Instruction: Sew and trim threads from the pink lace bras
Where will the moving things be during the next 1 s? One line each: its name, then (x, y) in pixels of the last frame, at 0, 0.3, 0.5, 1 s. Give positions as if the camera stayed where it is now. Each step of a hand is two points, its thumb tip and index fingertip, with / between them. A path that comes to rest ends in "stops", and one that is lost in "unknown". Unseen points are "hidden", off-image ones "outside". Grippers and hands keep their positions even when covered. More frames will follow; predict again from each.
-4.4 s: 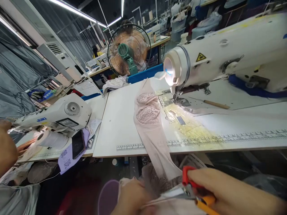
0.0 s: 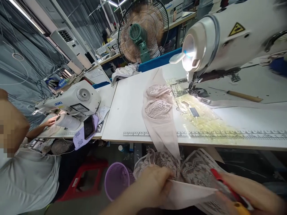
pink lace bra: (191, 185) (193, 185) (196, 186) (199, 200)
left hand: (170, 185)/(174, 181) (162, 177)/(162, 176) (168, 180)/(167, 178) (186, 189)/(181, 188)

